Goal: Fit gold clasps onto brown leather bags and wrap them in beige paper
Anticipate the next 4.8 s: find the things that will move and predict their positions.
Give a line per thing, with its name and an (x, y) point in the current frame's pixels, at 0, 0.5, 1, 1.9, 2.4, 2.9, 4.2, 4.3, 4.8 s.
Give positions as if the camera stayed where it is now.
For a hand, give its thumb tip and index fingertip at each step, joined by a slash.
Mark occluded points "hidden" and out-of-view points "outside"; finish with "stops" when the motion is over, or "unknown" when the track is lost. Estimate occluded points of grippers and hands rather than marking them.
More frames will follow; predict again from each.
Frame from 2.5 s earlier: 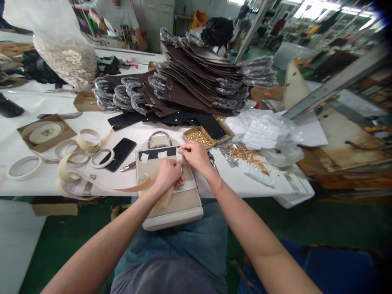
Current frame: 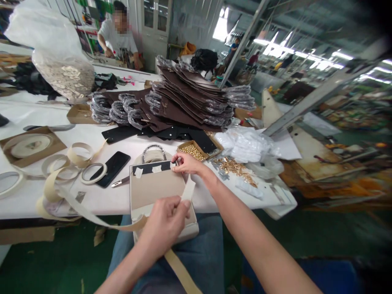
beige handbag: (160, 196) (165, 213) (165, 218) hidden hidden hidden hidden hidden hidden
long beige paper tape strip: (73, 204) (55, 210) (51, 211) (63, 180) (57, 167) (58, 174) stops
small white tape roll: (94, 173) (94, 173) (94, 173) (94, 173) (94, 173) (94, 173) (94, 171) (92, 171) (106, 187)
brown leather handbag: hidden hidden hidden hidden (174, 200) (168, 199) (160, 193) stops
left hand: (182, 195)/(180, 212) (119, 194)/(119, 209) (106, 195)/(103, 210) (70, 143)/(74, 134) (75, 141)/(78, 135) (141, 206)/(138, 192) (86, 184)/(93, 177) (86, 182)/(95, 178) (104, 196)/(108, 197)
right hand: (174, 173)/(173, 164) (172, 166)/(173, 163) (176, 188)/(186, 188) unknown

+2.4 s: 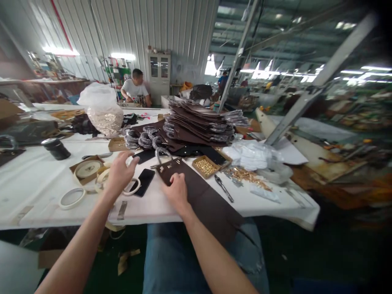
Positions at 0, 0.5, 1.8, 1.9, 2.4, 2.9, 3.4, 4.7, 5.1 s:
small white tape roll: (131, 187) (131, 187) (132, 184) (130, 185) (145, 194) (151, 192) (153, 197) (129, 185) (136, 186)
brown leather handbag: (199, 198) (193, 202) (188, 193) stops
left hand: (136, 157)/(135, 155) (175, 205)/(170, 195) (132, 191)/(136, 186) (132, 190)/(136, 187) (149, 196)/(151, 198) (157, 197)/(159, 199) (161, 193)/(164, 193) (136, 184)/(137, 182) (141, 191)/(140, 178)
right hand: (168, 182)/(172, 182) (205, 213)/(216, 198) (157, 196)/(158, 198) (157, 194)/(158, 196) (161, 192)/(158, 182) (165, 189)/(163, 191) (166, 189)/(164, 191) (176, 181)/(175, 185) (184, 177)/(182, 174)

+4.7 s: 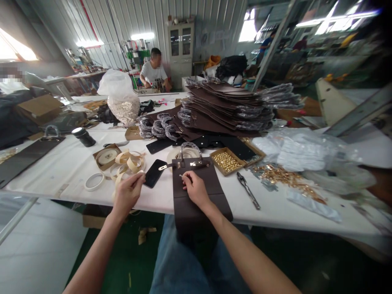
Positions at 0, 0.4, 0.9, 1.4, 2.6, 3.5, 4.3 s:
small white tape roll: (138, 177) (147, 178) stops
left hand: (142, 179)/(144, 176) (149, 184)/(149, 171) (185, 184)/(191, 176) (193, 180)/(198, 163) (195, 178)/(198, 163) (193, 177)/(196, 163) (167, 187)/(164, 179)
right hand: (185, 179)/(184, 183) (195, 175)/(194, 170) (200, 172)/(198, 167) (201, 172)/(197, 166) (200, 167)/(196, 162) (196, 164)/(192, 163) (191, 165)/(191, 167)

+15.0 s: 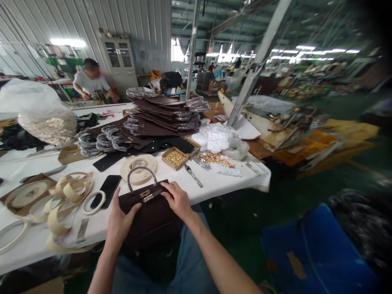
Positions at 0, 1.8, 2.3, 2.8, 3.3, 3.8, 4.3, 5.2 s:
brown leather handbag: (149, 219) (156, 212) (153, 215) (151, 218) (154, 217) (157, 220) stops
small gold clasp piece: hidden hidden (216, 152) (208, 164) (153, 197) (156, 196) (154, 191) (153, 191)
left hand: (140, 201)/(122, 187) (142, 191)/(137, 195) (141, 192)/(138, 197) (138, 193)/(129, 195) (128, 198)/(112, 190) (154, 196)/(159, 191) (155, 194)/(152, 188) (155, 193)/(157, 191)
right hand: (166, 192)/(163, 183) (228, 158)/(223, 156) (216, 153)/(215, 153) (207, 167)/(205, 165) (155, 194)/(154, 195) (157, 195)/(156, 194) (159, 191)/(157, 189) (158, 193)/(152, 191)

